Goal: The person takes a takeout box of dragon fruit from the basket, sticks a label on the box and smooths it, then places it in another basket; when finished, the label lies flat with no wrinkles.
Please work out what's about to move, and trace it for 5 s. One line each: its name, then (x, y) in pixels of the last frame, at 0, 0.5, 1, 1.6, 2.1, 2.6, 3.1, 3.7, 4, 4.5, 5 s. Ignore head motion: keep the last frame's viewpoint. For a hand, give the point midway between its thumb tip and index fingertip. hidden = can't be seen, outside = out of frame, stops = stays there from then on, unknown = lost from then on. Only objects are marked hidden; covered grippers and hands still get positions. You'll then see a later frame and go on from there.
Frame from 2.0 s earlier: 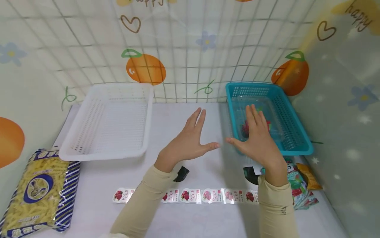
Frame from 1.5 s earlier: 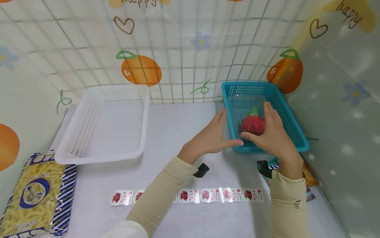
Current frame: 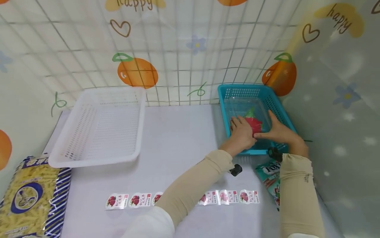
clear plastic box of dragon fruit: (249, 118) (248, 118) (250, 118) (249, 118) (249, 118) (250, 118) (253, 116) (256, 114) (259, 113) (259, 108) (253, 108)
left hand: (247, 126) (245, 125) (243, 126) (243, 127) (244, 126) (246, 125) (248, 122) (252, 121) (255, 120) (255, 117) (250, 117)
right hand: (260, 122) (259, 123) (260, 123) (259, 124) (259, 124) (259, 124) (261, 122) (264, 120) (267, 119) (269, 116) (263, 115)

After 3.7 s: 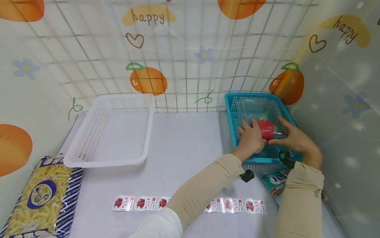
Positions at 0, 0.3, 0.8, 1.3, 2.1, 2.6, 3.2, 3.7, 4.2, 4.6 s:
clear plastic box of dragon fruit: (261, 120) (263, 119) (264, 115) (259, 114) (240, 113) (227, 114) (210, 118) (201, 120) (196, 122) (194, 124)
left hand: (258, 128) (261, 127) (261, 124) (256, 124) (233, 124) (220, 126) (203, 131) (193, 133) (188, 136) (187, 137)
right hand: (271, 127) (274, 126) (275, 123) (269, 122) (247, 121) (234, 123) (218, 127) (209, 130) (203, 132) (201, 134)

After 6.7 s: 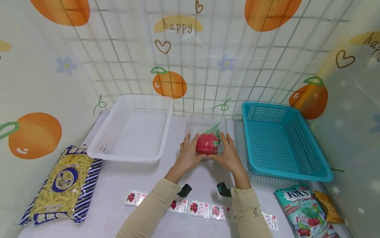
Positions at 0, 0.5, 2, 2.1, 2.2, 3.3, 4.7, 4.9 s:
strip of dragon fruit labels: (198, 208) (198, 208) (198, 208) (198, 208) (198, 208) (198, 208) (186, 198) (180, 198)
dragon fruit label sticker: (270, 221) (270, 221) (270, 221) (270, 221) (270, 221) (270, 221) (252, 212) (249, 211)
left hand: (201, 144) (201, 144) (212, 166) (214, 173) (214, 175) (238, 207) (238, 210) (237, 210)
right hand: (214, 143) (214, 144) (243, 173) (249, 179) (250, 180) (256, 209) (245, 214) (243, 212)

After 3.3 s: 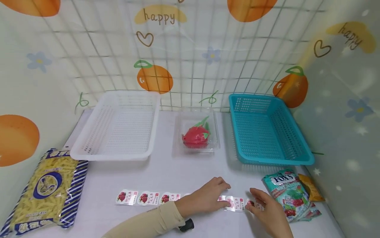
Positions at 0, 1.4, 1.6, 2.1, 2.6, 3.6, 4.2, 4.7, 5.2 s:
strip of dragon fruit labels: (184, 196) (179, 193) (173, 194) (188, 193) (178, 183) (171, 179) (180, 184) stops
dragon fruit label sticker: (254, 206) (243, 201) (241, 200) (238, 187) (232, 173) (214, 153) (204, 149) stops
left hand: (228, 196) (229, 199) (228, 200) (223, 187) (215, 172) (207, 146) (203, 144) stops
right hand: (246, 196) (235, 202) (234, 201) (231, 183) (225, 168) (219, 151) (212, 148) (208, 141) (205, 139)

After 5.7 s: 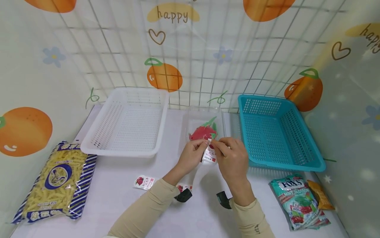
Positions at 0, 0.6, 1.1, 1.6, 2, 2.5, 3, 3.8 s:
strip of dragon fruit labels: (190, 186) (193, 187) (192, 189) (193, 191) (198, 181) stops
dragon fruit label sticker: (210, 153) (213, 155) (213, 154) (221, 170) (220, 172) (221, 170) (220, 167) (214, 151)
left hand: (209, 143) (210, 148) (210, 147) (216, 162) (218, 169) (219, 160) (219, 159) (210, 146)
right hand: (212, 142) (211, 146) (215, 156) (222, 163) (220, 162) (220, 160) (221, 156) (218, 151)

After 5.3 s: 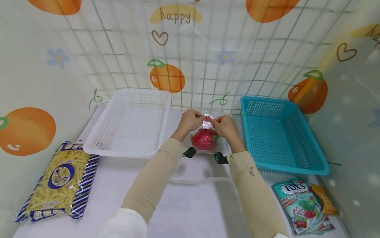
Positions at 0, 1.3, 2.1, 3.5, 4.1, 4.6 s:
left hand: (203, 118) (203, 119) (203, 121) (195, 118) (191, 124) (192, 124)
right hand: (211, 123) (210, 125) (211, 124) (224, 121) (224, 124) (221, 127)

